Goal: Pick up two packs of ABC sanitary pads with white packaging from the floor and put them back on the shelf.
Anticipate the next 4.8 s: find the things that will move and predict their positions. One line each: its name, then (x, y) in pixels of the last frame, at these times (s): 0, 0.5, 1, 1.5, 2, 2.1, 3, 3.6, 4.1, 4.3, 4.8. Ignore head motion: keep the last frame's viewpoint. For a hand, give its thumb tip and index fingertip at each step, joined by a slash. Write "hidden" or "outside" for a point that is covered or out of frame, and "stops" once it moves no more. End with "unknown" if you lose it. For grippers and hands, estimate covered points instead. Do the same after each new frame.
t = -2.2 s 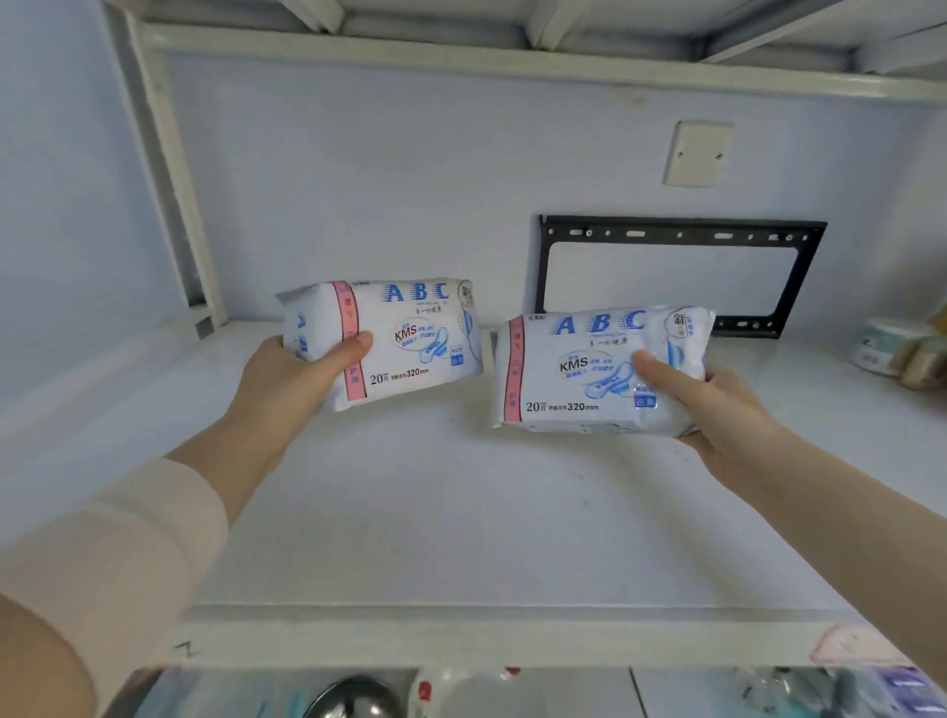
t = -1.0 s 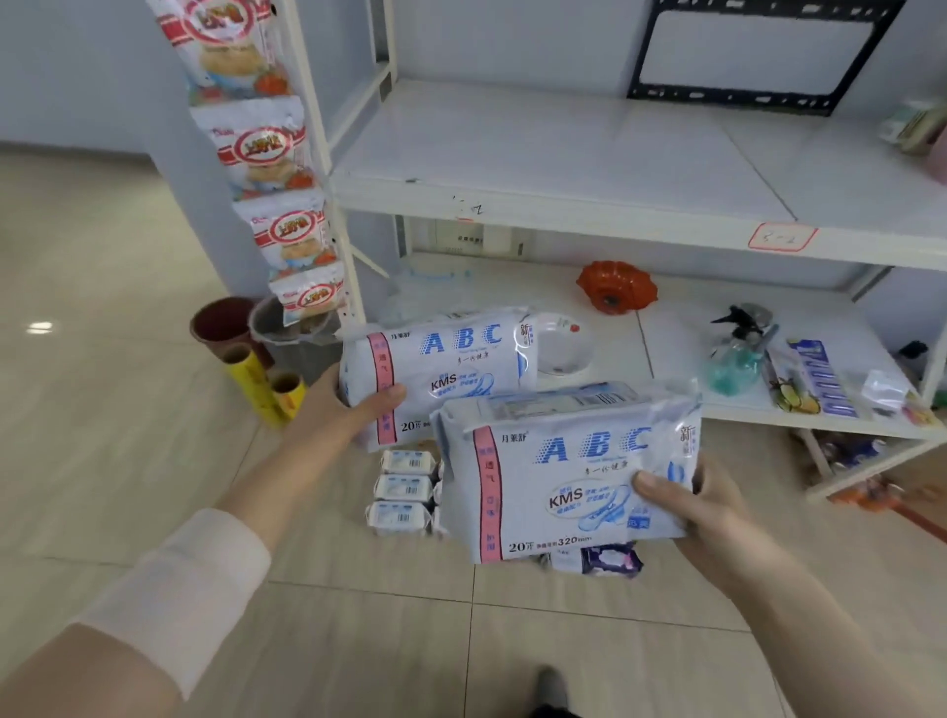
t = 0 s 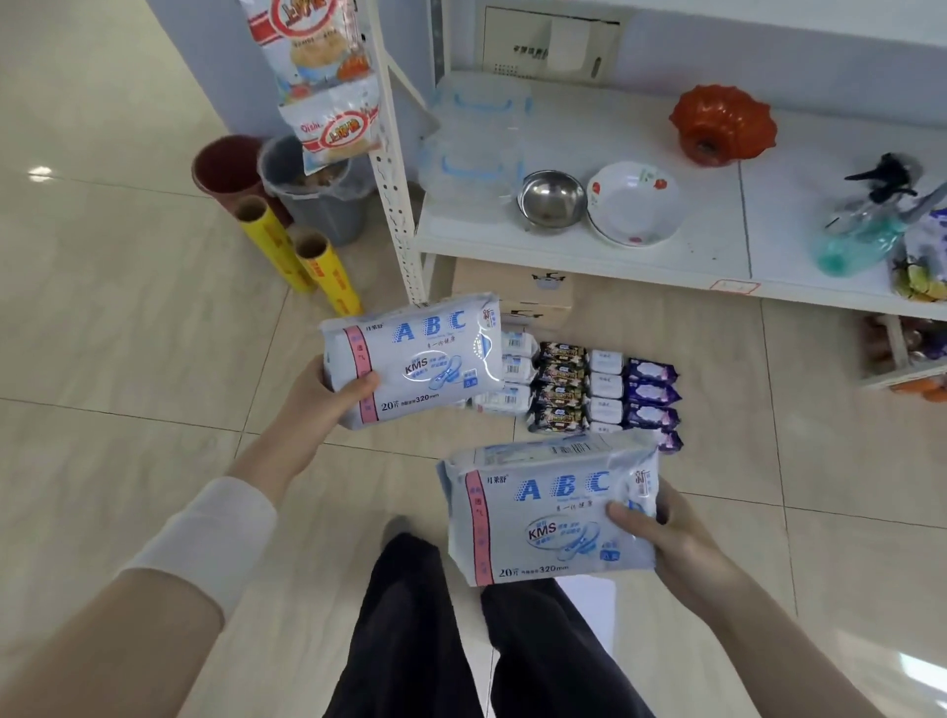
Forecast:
white ABC sanitary pad pack: (414, 360) (402, 386) (426, 417) (430, 427) (423, 428) (421, 426) (428, 419) stops
white ABC sanitary pad pack: (552, 506) (517, 447) (511, 433) (495, 431) stops
left hand: (384, 379)/(379, 351) (377, 399)/(373, 383) (414, 427)/(405, 410) (418, 439)/(411, 417) (409, 447)/(408, 419) (411, 446)/(406, 418) (421, 436)/(417, 409) (416, 433)/(410, 408) (427, 433)/(417, 409) (422, 434)/(404, 400) (416, 429)/(403, 390)
right hand: (609, 522)/(590, 473) (531, 453)/(545, 441) (517, 439)/(536, 426) (503, 441)/(518, 421) (497, 444)/(515, 426) (501, 449)/(517, 429) (505, 443)/(518, 420) (502, 441)/(503, 421) (502, 440)/(504, 418) (500, 445)/(505, 417) (501, 437)/(510, 408)

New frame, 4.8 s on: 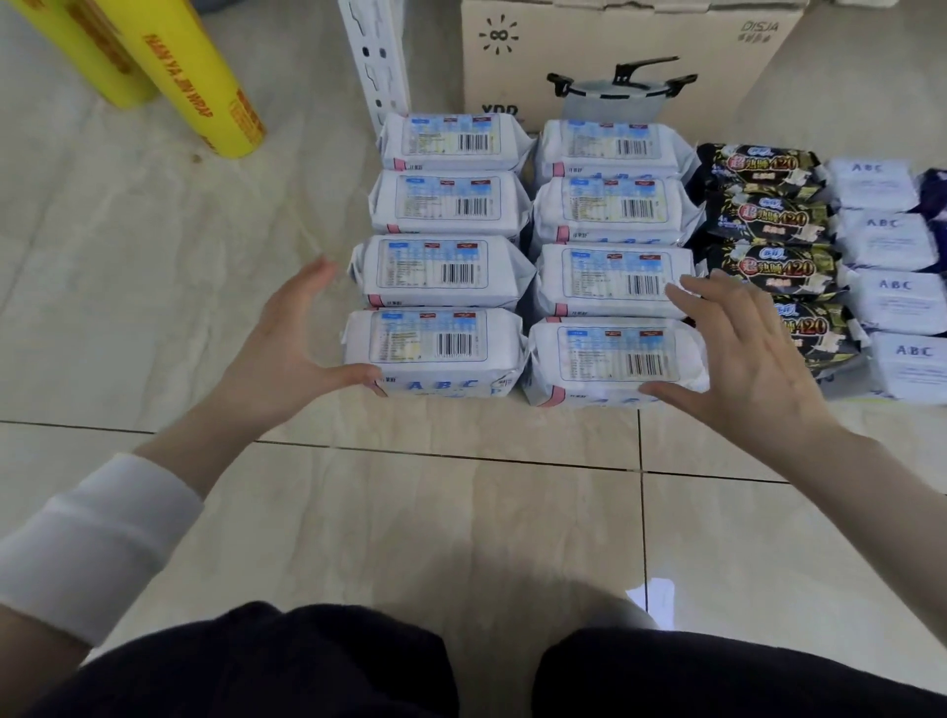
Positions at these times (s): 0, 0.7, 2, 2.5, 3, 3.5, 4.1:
white ABC sanitary pad pack: (435, 352) (434, 352) (367, 267) hidden hidden hidden hidden
white ABC sanitary pad pack: (616, 363) (613, 361) (675, 331) hidden hidden hidden hidden
left hand: (379, 373)/(330, 257) (391, 404)/(391, 304) (300, 324)/(279, 227) unknown
right hand: (643, 386)/(674, 291) (658, 426)/(677, 320) (716, 400)/(755, 271) unknown

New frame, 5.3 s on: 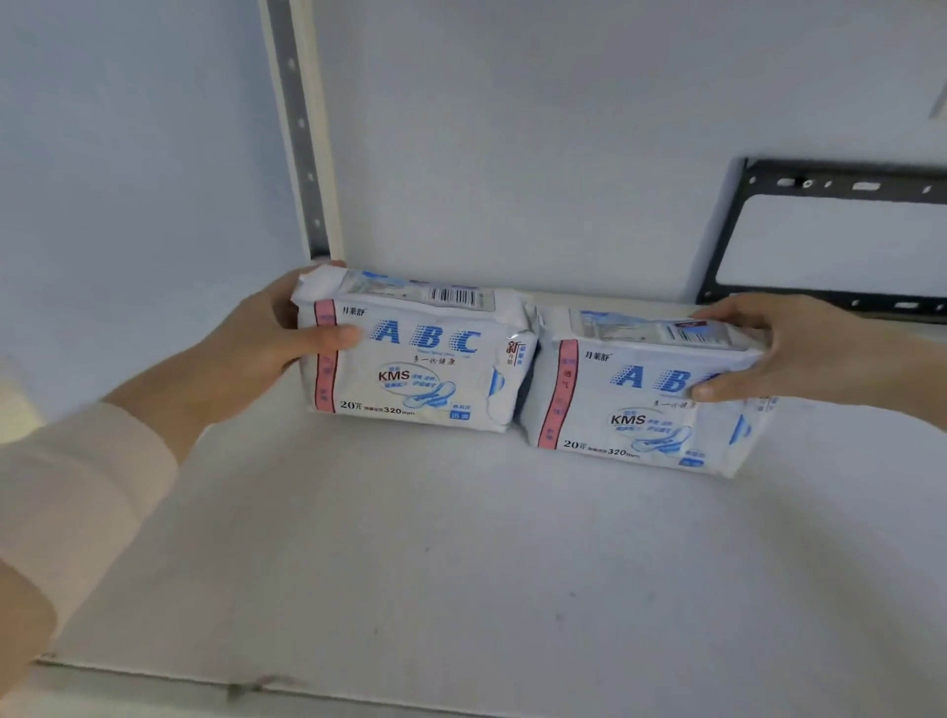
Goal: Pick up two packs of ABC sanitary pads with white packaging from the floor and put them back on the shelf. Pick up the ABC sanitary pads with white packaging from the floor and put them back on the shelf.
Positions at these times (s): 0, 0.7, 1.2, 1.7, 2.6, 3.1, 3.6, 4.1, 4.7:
white ABC sanitary pad pack: (414, 351) (396, 319) (396, 315) (409, 288) (409, 278) stops
white ABC sanitary pad pack: (651, 388) (588, 337) (591, 330) (576, 299) (563, 289) stops
left hand: (360, 347)/(363, 272) (376, 323)/(315, 208) (423, 354)/(425, 279) (432, 316)/(432, 256) (434, 301)/(432, 243) (452, 296)/(447, 232) (436, 426)/(419, 332) outside outside
right hand: (703, 400)/(676, 334) (608, 354)/(623, 272) (581, 357)/(598, 288) (565, 322)/(579, 263) (557, 313)/(566, 259) (552, 287)/(582, 227) (600, 406)/(651, 321) unknown

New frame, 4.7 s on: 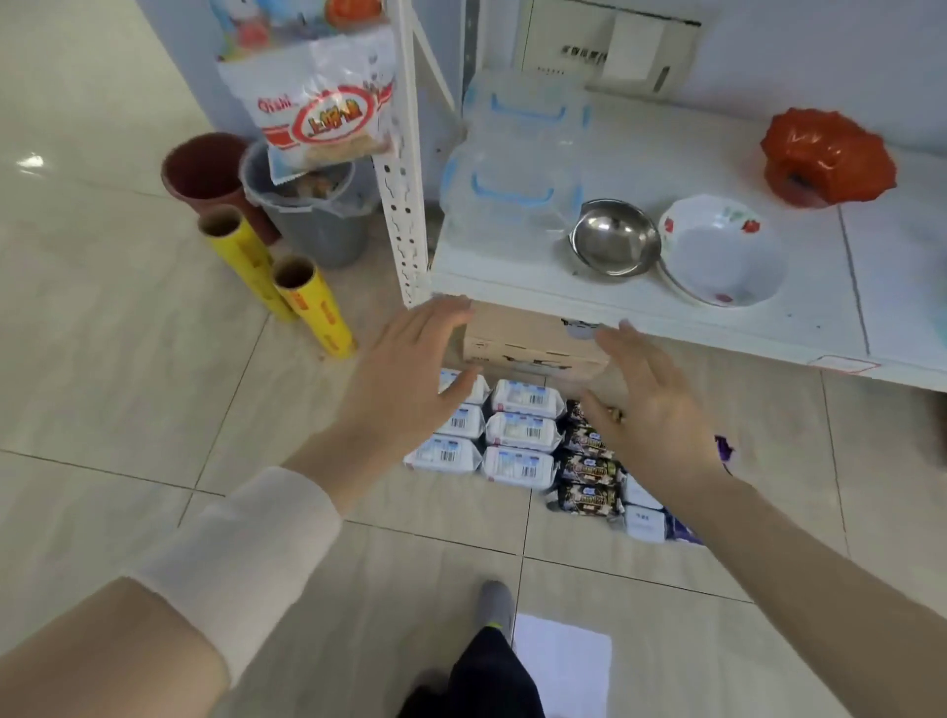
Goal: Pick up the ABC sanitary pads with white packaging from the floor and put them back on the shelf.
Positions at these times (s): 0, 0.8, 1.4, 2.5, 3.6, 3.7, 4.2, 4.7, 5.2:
white ABC sanitary pad pack: (444, 454) (439, 452) (434, 457) (422, 485) (446, 416) (462, 375) hidden hidden outside
white ABC sanitary pad pack: (460, 422) (446, 420) (446, 420) (436, 426) outside outside hidden hidden outside
left hand: (472, 364)/(471, 306) (427, 477)/(419, 432) (420, 472)/(417, 434) (409, 486)/(401, 456) (356, 419)/(364, 244) (353, 386)/(381, 164) unknown
right hand: (575, 385)/(595, 338) (462, 426)/(461, 404) (457, 430)/(457, 402) (446, 439)/(446, 405) (682, 75)/outside outside unknown

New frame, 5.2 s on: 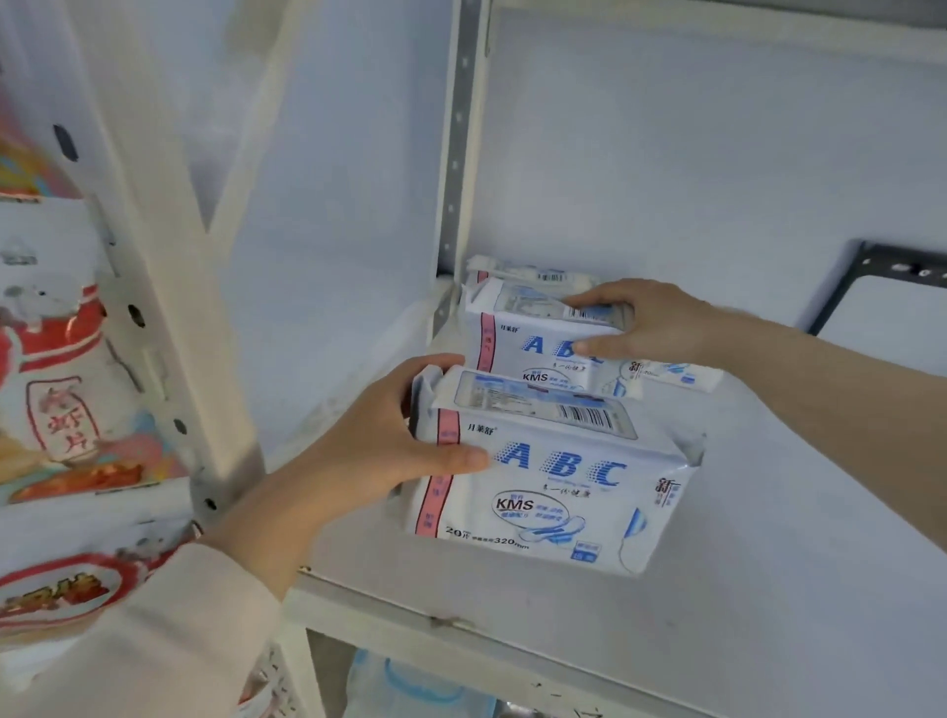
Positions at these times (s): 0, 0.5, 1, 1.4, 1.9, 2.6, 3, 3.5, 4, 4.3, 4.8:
white ABC sanitary pad pack: (547, 471) (549, 452) (552, 446) (551, 441) (538, 423) (523, 384) (519, 374) (518, 373) (520, 381) (520, 381) hidden
white ABC sanitary pad pack: (547, 338) (538, 336) (526, 329) (522, 329) (530, 305) (530, 305) (530, 305) (530, 305) (530, 305) (530, 305) hidden
left hand: (485, 468)/(478, 366) (492, 448)/(487, 357) (500, 442)/(495, 355) (494, 431)/(494, 350) (491, 416)/(484, 336) (477, 373)/(469, 314) (475, 357)/(439, 298) (469, 360)/(424, 301) (478, 455)/(455, 379) (413, 676)/(403, 549) outside
right hand: (571, 343)/(558, 299) (552, 345)/(546, 300) (538, 330)/(534, 292) (533, 327)/(532, 287) (598, 326)/(574, 312) (591, 390)/(576, 340) (572, 376)/(596, 342) (573, 373)/(595, 332) (615, 468)/(660, 396) outside/(647, 621) outside

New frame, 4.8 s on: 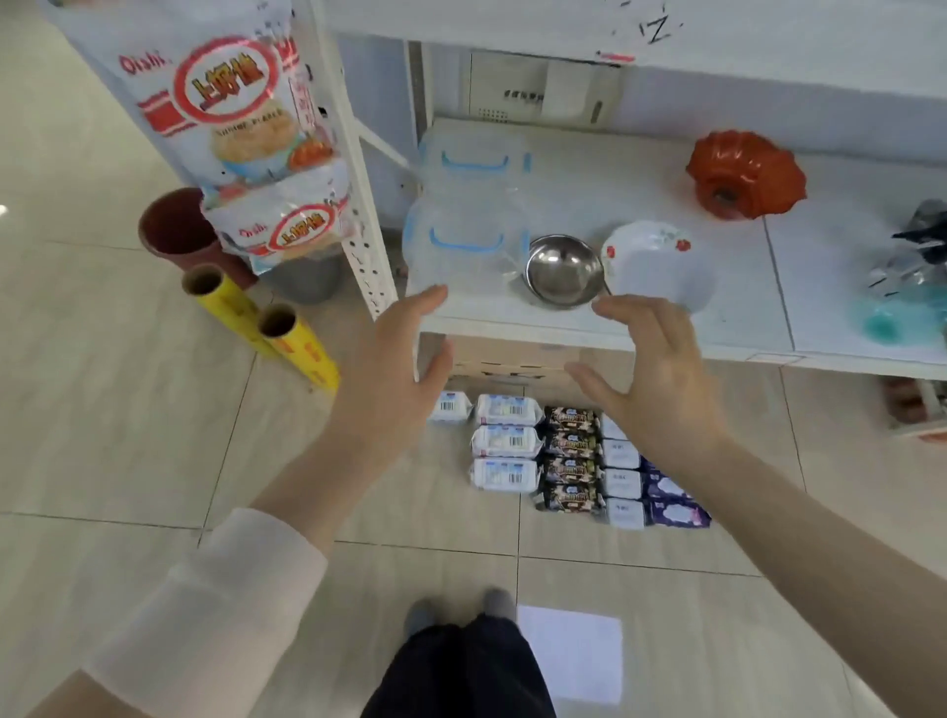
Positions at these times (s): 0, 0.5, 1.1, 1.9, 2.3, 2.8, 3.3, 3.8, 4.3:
white ABC sanitary pad pack: (505, 475) (505, 475) (505, 475) (492, 495) (481, 509) (478, 510) (485, 498) (499, 516) (582, 421)
white ABC sanitary pad pack: (506, 441) (506, 441) (506, 441) (502, 444) (501, 448) (497, 455) (512, 436) (610, 349) (813, 148)
left hand: (449, 338)/(444, 279) (466, 493)/(457, 458) (495, 497)/(484, 461) (481, 508)/(475, 474) (468, 514)/(455, 477) (466, 510)/(457, 492) (470, 506)/(452, 470) (459, 530)/(444, 436) (491, 451)/(480, 284)
right hand: (573, 356)/(597, 308) (570, 462)/(576, 433) (525, 454)/(526, 432) (515, 456)/(515, 429) (514, 468)/(512, 427) (506, 470)/(510, 432) (525, 448)/(530, 408) (649, 362)/(645, 282) (924, 153)/(903, 22)

